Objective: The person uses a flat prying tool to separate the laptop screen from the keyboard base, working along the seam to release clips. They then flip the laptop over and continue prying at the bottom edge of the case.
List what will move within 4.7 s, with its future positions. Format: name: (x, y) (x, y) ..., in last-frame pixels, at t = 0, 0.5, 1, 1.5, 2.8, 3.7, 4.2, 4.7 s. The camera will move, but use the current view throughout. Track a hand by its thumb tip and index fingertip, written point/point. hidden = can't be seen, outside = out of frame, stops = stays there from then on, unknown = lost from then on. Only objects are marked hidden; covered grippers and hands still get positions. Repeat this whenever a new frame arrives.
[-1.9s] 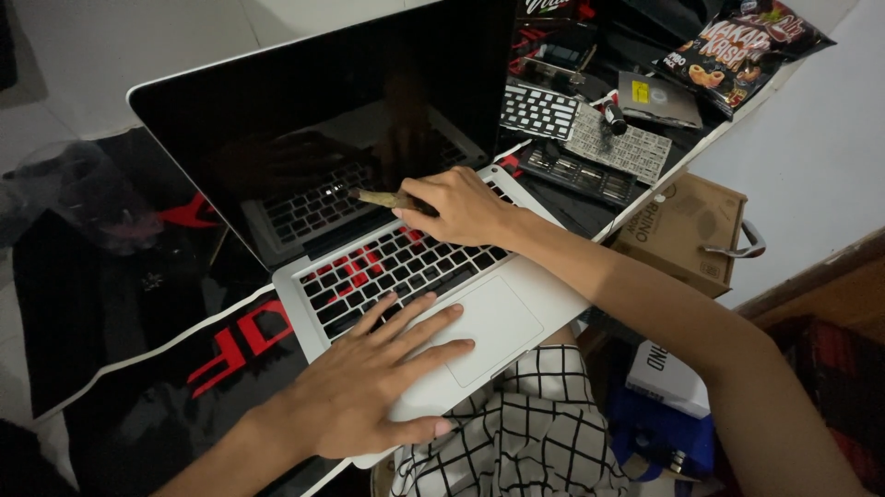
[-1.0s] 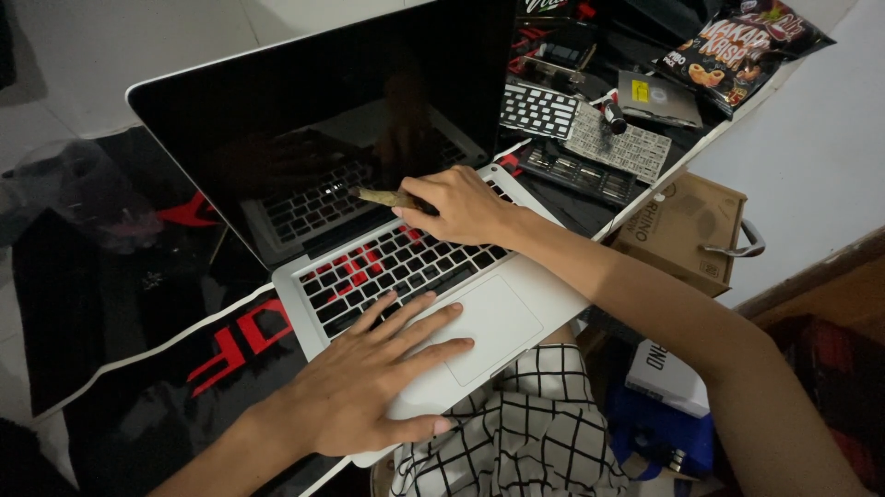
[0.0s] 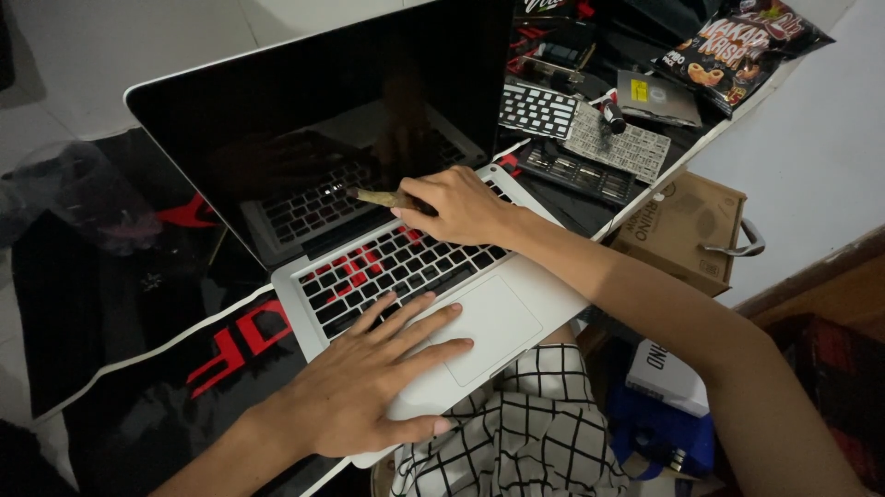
left hand: (449, 426)/(472, 342) (448, 424)/(471, 342) (448, 424)/(471, 343) (448, 426)/(471, 343) (448, 426)/(471, 344) (448, 425)/(471, 344) (448, 424)/(471, 343) (415, 366)/(429, 287)

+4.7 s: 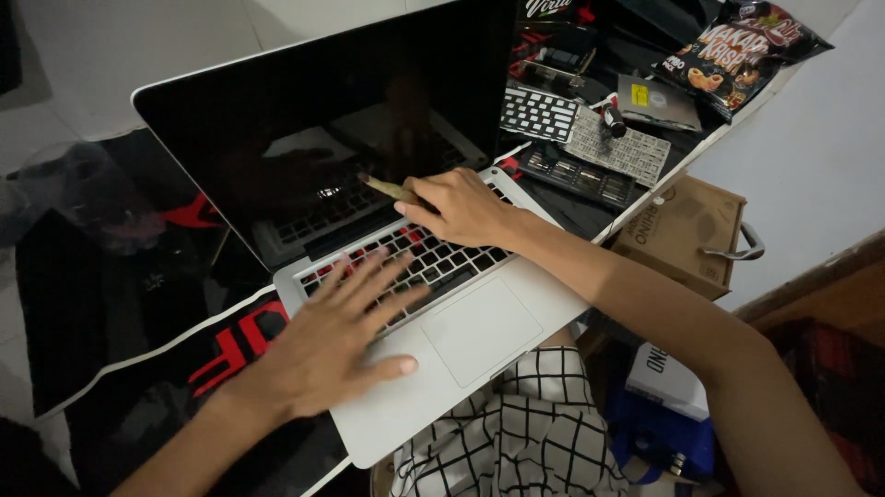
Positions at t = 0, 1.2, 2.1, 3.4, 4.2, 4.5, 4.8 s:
wooden-handled tool: (400, 193) (407, 183) stops
left hand: (417, 367)/(431, 288) (406, 350)/(410, 276) stops

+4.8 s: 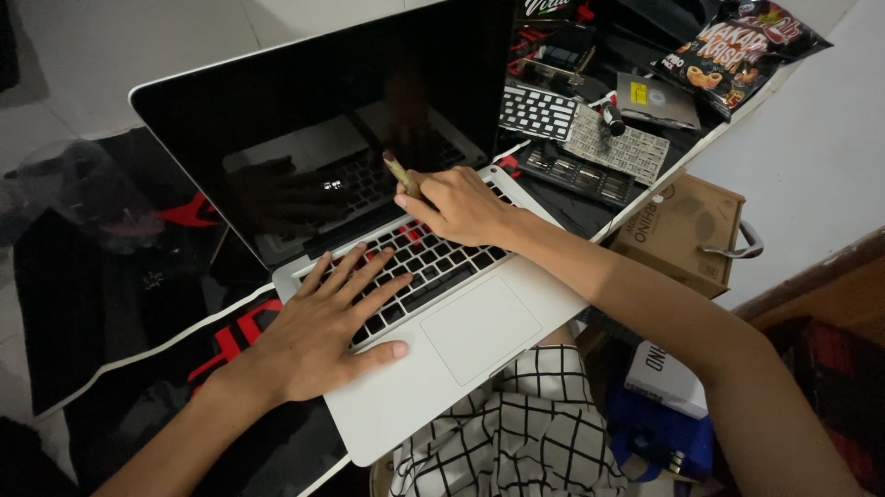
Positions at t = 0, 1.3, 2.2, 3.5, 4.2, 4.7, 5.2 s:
wooden-handled tool: (407, 179) (405, 179) (421, 170) (428, 193) (423, 170) stops
right hand: (399, 198)/(406, 202) (400, 198)/(405, 201) (405, 191)/(403, 189) (416, 202)/(418, 206) (432, 182)/(439, 179) stops

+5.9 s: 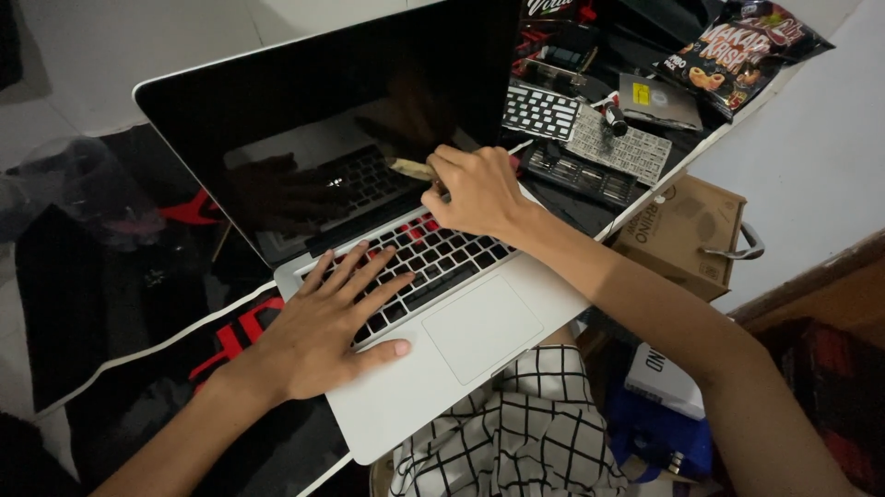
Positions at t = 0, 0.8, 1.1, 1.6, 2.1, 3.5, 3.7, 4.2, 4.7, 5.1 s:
right hand: (435, 183)/(438, 176) (438, 181)/(444, 177) (442, 179)/(452, 174) (448, 175)/(458, 167) (449, 176)/(460, 169) stops

